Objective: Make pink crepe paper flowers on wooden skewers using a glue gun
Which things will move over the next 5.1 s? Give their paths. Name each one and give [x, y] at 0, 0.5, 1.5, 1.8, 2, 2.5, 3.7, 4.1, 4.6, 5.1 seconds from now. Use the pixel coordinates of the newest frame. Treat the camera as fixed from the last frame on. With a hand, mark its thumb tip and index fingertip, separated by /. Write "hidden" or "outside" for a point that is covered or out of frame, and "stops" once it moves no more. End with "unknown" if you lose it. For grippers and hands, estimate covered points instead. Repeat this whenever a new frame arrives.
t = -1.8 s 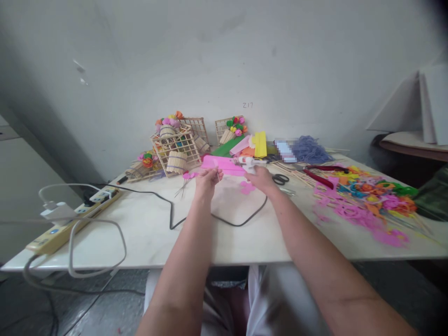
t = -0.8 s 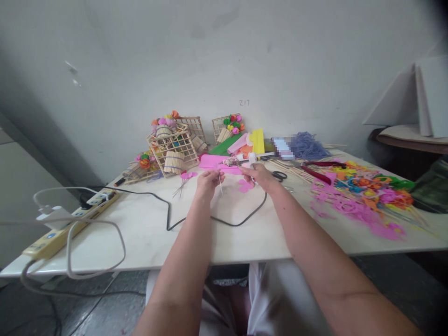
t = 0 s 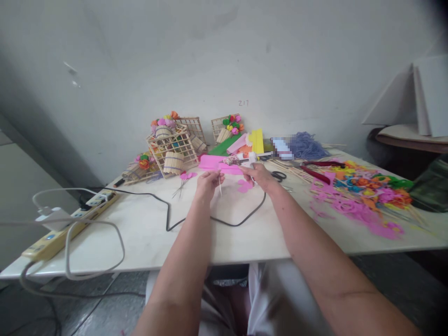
white hot glue gun: [249, 161] [248, 160] [245, 161] [245, 160] [244, 160] [243, 161] [245, 161] [247, 160] [241, 166] [223, 187]
right hand: [241, 167]/[247, 177] [240, 168]/[246, 178] [238, 169]/[245, 179] [238, 170]/[246, 180] [237, 171]/[245, 180] [236, 172]/[245, 179] [238, 171]/[246, 178] [239, 168]/[246, 176] [236, 173]/[241, 172] [223, 192]/[222, 184]

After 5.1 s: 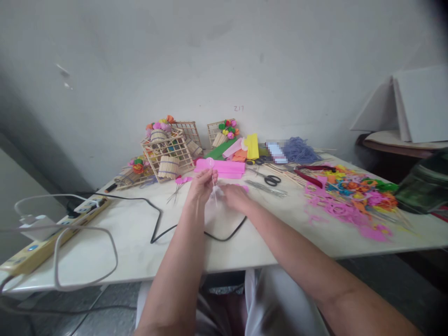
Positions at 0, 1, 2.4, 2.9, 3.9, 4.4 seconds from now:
white hot glue gun: [219, 191] [229, 196] stops
wooden skewer with pink paper flower: [214, 182] [224, 187] [225, 189] stops
pink crepe paper petal: hidden [246, 185] [231, 175] stops
left hand: [213, 171]/[211, 169] [225, 178]/[226, 178] [229, 182]/[230, 182] stops
right hand: [219, 197]/[219, 188] [245, 188]/[246, 188] [233, 174]/[237, 173] [232, 175]/[236, 175] [232, 172]/[233, 174] [229, 176]/[230, 178]

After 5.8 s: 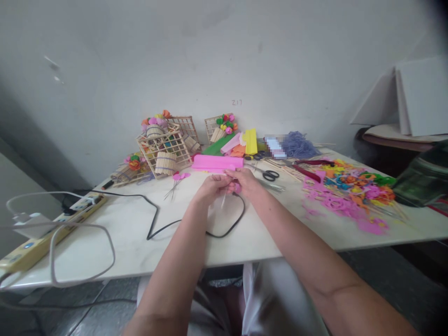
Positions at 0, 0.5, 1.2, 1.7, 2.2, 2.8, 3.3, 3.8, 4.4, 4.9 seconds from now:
right hand: [225, 171]/[229, 173] [229, 166]/[231, 171] [238, 158]/[232, 167] [231, 166]/[233, 170] [231, 169]/[232, 172] [229, 170]/[233, 173] [227, 171]/[230, 175] [229, 170]/[232, 173] [231, 167]/[232, 173] [234, 164]/[233, 171]

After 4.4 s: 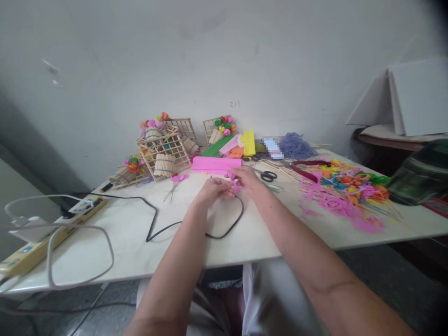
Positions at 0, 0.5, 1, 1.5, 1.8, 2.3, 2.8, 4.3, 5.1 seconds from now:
wooden skewer with pink paper flower: [230, 182] [230, 181] [229, 180] [230, 180] [230, 180] [233, 176] [236, 175] stops
left hand: [233, 185]/[233, 186] [231, 183]/[231, 184] [230, 182]/[230, 183] [231, 182]/[231, 183] [231, 181]/[231, 182] [228, 182]/[226, 185] [227, 183]/[226, 185] [182, 186]/[179, 184] [197, 169]/[195, 169]
right hand: [229, 168]/[231, 174] [232, 165]/[232, 172] [234, 167]/[234, 170] [230, 168]/[231, 173] [227, 172]/[229, 176] [234, 166]/[233, 170] [235, 165]/[236, 169] [238, 170]/[237, 173] [240, 175]/[236, 173]

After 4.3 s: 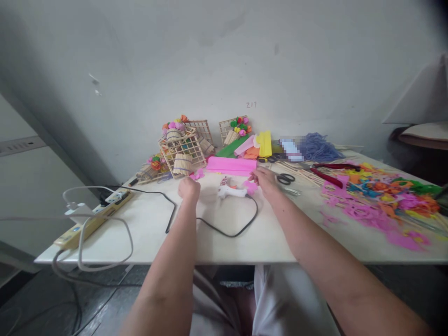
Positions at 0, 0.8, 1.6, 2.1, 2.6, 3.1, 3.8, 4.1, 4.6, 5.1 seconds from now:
wooden skewer with pink paper flower: [251, 176] [253, 174] [250, 172] [246, 172] [247, 173] [245, 173] [240, 178] stops
pink crepe paper petal: hidden hidden hidden hidden hidden hidden [252, 185] [252, 185] [253, 181] [247, 173]
left hand: [198, 184]/[195, 183] [212, 169]/[210, 168] [244, 173]/[242, 177] [242, 172]/[241, 172] [246, 172]/[245, 173] [231, 164]/[235, 172] [242, 172]/[242, 177] stops
right hand: [253, 171]/[251, 174] [254, 176]/[251, 174] [254, 171]/[250, 168] [253, 170]/[249, 167] [252, 170]/[247, 169] [258, 164]/[257, 168] [255, 186]/[252, 184] [255, 186]/[254, 185] [255, 181]/[254, 182] [250, 176]/[250, 174]

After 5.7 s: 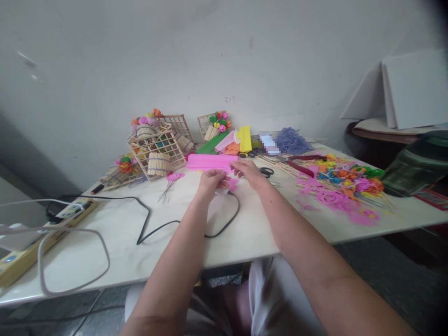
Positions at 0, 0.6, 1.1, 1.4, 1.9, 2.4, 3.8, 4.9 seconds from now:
left hand: [228, 173]/[226, 175] [226, 169]/[222, 171] [226, 169]/[223, 173] [226, 170]/[224, 173] [226, 169]/[224, 173] [226, 169]/[224, 173] [236, 178]/[233, 181] [233, 175]/[229, 177]
right hand: [232, 164]/[230, 169] [249, 170]/[248, 171] [250, 177]/[251, 176] [252, 176]/[250, 177] [249, 175]/[250, 177] [247, 169]/[246, 172] [236, 170]/[233, 170] [251, 172]/[248, 172]

